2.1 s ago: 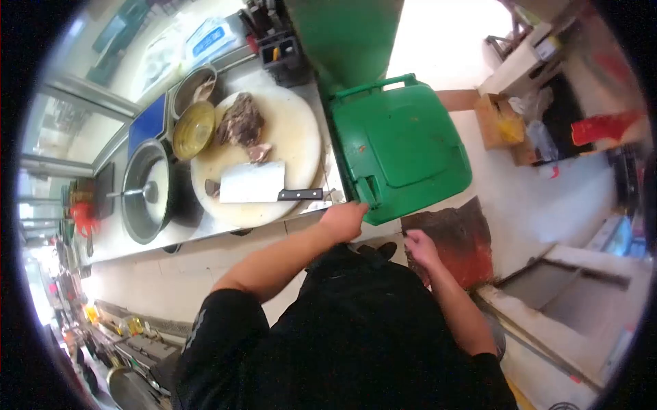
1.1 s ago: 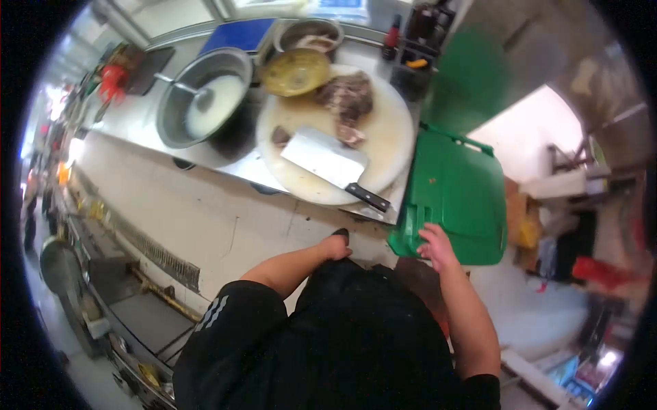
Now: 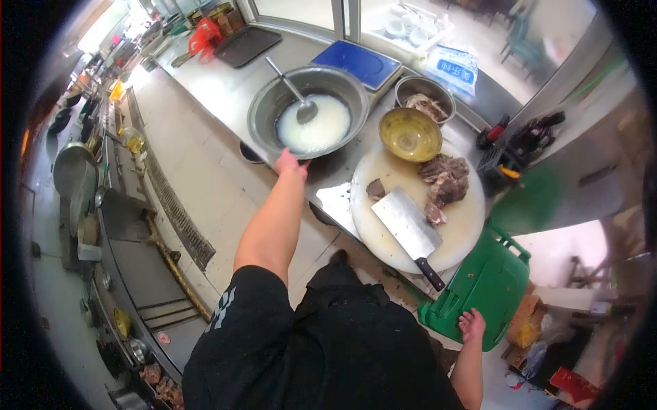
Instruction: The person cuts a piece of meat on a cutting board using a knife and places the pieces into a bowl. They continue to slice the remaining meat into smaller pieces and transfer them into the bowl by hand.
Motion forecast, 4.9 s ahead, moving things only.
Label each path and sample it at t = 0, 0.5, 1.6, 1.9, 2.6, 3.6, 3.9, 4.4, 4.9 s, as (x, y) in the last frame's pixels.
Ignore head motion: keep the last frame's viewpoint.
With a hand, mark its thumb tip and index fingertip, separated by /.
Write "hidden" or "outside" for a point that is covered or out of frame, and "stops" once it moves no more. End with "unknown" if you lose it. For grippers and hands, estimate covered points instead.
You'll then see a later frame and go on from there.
large metal basin with ladle: (308, 113) (261, 108) (230, 80) stops
yellow bowl: (411, 134) (411, 134) (322, 134) stops
cleaver with black handle: (410, 232) (410, 232) (410, 232) (410, 232) (408, 238) (397, 223) (388, 224) (388, 216) (389, 201)
small dark piece of meat: (376, 189) (376, 189) (376, 189) (376, 189) (378, 190) (385, 205) stops
left hand: (286, 146)/(290, 146) (225, 134)/(230, 135) (248, 120)/(256, 133) (278, 141)/(281, 154) (367, 193)/(374, 177) (377, 209)/(383, 201) (374, 206)/(383, 201) stops
right hand: (474, 308)/(471, 309) (474, 290)/(471, 291) (333, 152)/(332, 157) (329, 164)/(330, 171) (420, 276)/(433, 249) (403, 244)/(401, 249) (396, 244)/(394, 249) (396, 233)/(392, 244) (392, 221)/(391, 225)

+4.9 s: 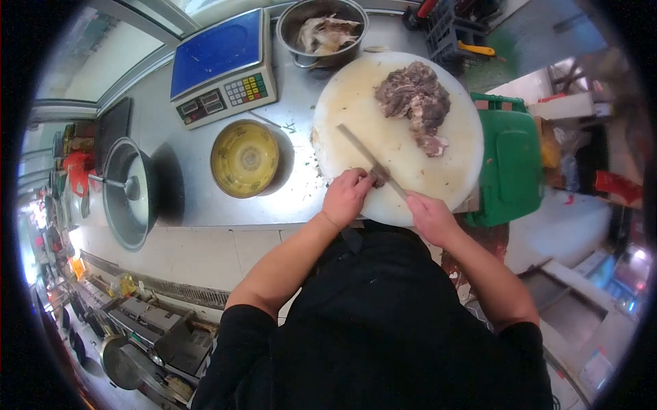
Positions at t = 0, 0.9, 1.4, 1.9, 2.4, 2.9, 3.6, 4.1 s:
cleaver with black handle: (377, 167) (410, 196) (409, 196) (386, 170) (397, 187) (372, 159) (382, 173) (387, 184)
small dark piece of meat: (377, 177) (385, 179) (384, 178) (384, 175) (390, 171) stops
left hand: (365, 189)/(371, 180) (383, 187)/(383, 174) (384, 185)/(384, 172) (383, 186)/(382, 173) (383, 185)/(386, 171) (381, 187)/(380, 175) stops
right hand: (405, 201)/(402, 196) (438, 229)/(434, 223) (437, 230)/(434, 224) (412, 201)/(410, 205) (427, 219)/(423, 217) (402, 193)/(400, 194) (412, 204)/(411, 211) (416, 216)/(415, 214)

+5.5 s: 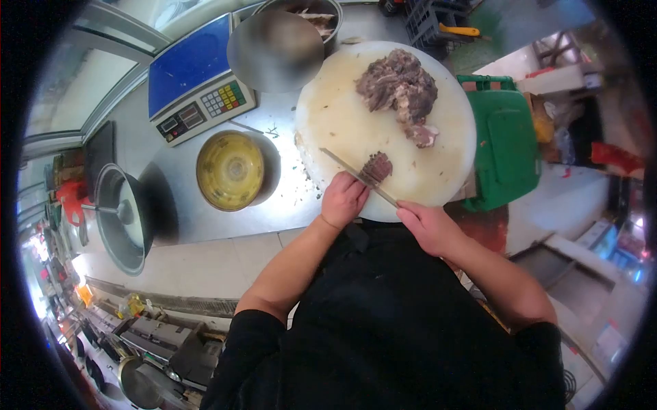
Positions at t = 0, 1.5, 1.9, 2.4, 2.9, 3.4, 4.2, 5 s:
yellow bowl: (230, 170) (230, 170) (230, 170) (230, 170) (261, 155) stops
cleaver with black handle: (363, 180) (431, 183) (374, 177) (322, 169) (419, 194) (472, 199) (457, 189) (384, 192)
small dark piece of meat: (376, 169) (385, 167) (344, 145) (237, 167) (267, 152) stops
pinkish fatty piece of meat: (422, 134) (422, 134) (422, 134) (422, 134) (422, 134) (426, 133) (382, 158) (365, 174)
left hand: (366, 188)/(366, 182) (391, 185)/(381, 152) (353, 145)/(331, 128) (208, 159)/(222, 156) (309, 164)/(300, 151) (423, 157)/(438, 139) (378, 155)/(369, 141) (361, 186)/(361, 174)
right hand: (400, 210)/(400, 209) (458, 202)/(453, 230) (401, 182)/(412, 225) (364, 196)/(366, 214) (444, 234)/(437, 225) (480, 238)/(470, 249) (473, 223)/(466, 239) (419, 224)/(418, 221)

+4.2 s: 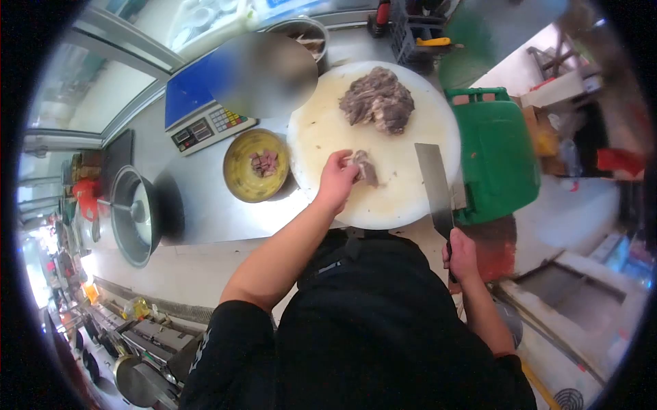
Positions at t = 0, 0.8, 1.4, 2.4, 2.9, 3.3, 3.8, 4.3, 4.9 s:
cleaver with black handle: (436, 195) (357, 196) (326, 165) (349, 181) (354, 192) (342, 178) (333, 180) (334, 191) (345, 181)
pinkish fatty piece of meat: (363, 168) (347, 183) (345, 179) (331, 184) (342, 185) (343, 184) (340, 182) (340, 178) (336, 175)
left hand: (358, 165)/(352, 153) (343, 193)/(343, 182) (339, 189)/(337, 181) (333, 192)/(329, 181) (341, 192)/(339, 184) (339, 193)/(340, 184) (337, 193)/(337, 188) (332, 195)/(335, 191) (338, 188)/(325, 167)
right hand: (454, 229)/(448, 246) (388, 224)/(393, 224) (353, 189)/(357, 197) (365, 203)/(371, 204) (383, 220)/(385, 220) (370, 206)/(375, 211) (361, 206)/(367, 212) (363, 219)/(368, 221) (372, 215)/(376, 209)

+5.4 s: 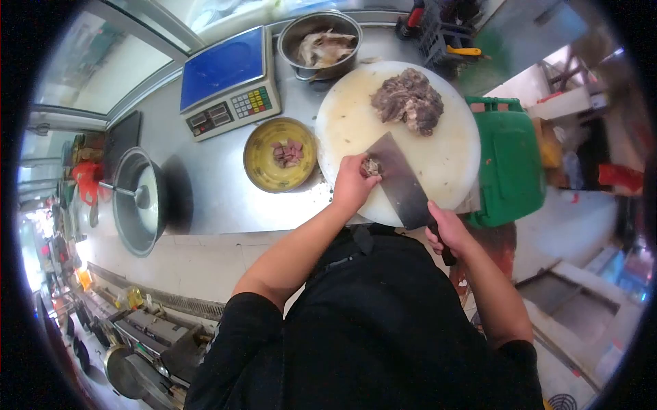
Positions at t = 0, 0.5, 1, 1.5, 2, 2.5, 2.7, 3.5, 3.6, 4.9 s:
cleaver with black handle: (402, 186) (368, 155) (443, 179) (408, 192) (381, 161) (386, 172) (372, 156) (375, 173) (380, 180) (368, 184)
pinkish fatty piece of meat: (371, 167) (274, 146) stops
strip of cooked meat: (387, 156) (387, 156) (402, 158) (389, 169) (389, 169) (386, 166) (385, 167) (379, 168) (378, 167) (373, 172)
left hand: (376, 181)/(365, 157) (279, 152)/(273, 147) (393, 169)/(397, 158) (381, 183)/(382, 171) (381, 184)/(382, 171) (379, 183)/(381, 174) (378, 186)/(380, 176) (374, 187)/(375, 180) (374, 187)/(375, 179) (366, 192)/(365, 184)
right hand: (429, 203)/(428, 227) (398, 184)/(394, 206) (468, 211)/(460, 231) (437, 224)/(435, 219) (406, 193)/(406, 198) (415, 202)/(415, 208) (401, 187)/(401, 192) (406, 200)/(407, 204) (410, 205)/(411, 210) (400, 210)/(402, 214)

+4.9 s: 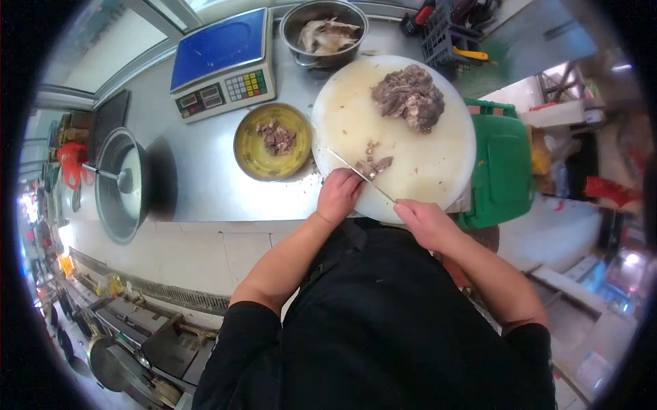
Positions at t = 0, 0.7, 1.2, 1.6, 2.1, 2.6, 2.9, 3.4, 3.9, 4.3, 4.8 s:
cleaver with black handle: (365, 178) (361, 172) (356, 176) (412, 182) (400, 204) (440, 205) (386, 180) (388, 172) (441, 196) (448, 194) (456, 192)
strip of cooked meat: (373, 166) (373, 166) (371, 166) (377, 165) (389, 161) (374, 153) (365, 148) (271, 140) (279, 138) stops
large chunk of cooked meat: (409, 97) (409, 97) (409, 97) (409, 97) (409, 97) (409, 97) (409, 97) (409, 97) (409, 94) (400, 93) (400, 125)
left hand: (360, 186)/(360, 177) (356, 189)/(354, 179) (354, 190)/(356, 184) (377, 176)/(369, 146) (395, 171)/(396, 141) (394, 175)/(392, 149) (372, 150)/(361, 131) (239, 115)/(255, 115) (430, 124)/(439, 97) (424, 125)/(438, 104) (387, 174)/(418, 142)
right hand: (398, 207)/(398, 211) (394, 203)/(391, 204) (385, 208)/(383, 209) (430, 224)/(424, 221) (421, 237)/(434, 214) (465, 224)/(453, 242) (408, 192)/(399, 212) (418, 206)/(410, 213) (456, 236)/(455, 230) (463, 237)/(457, 237) (470, 223)/(463, 239)

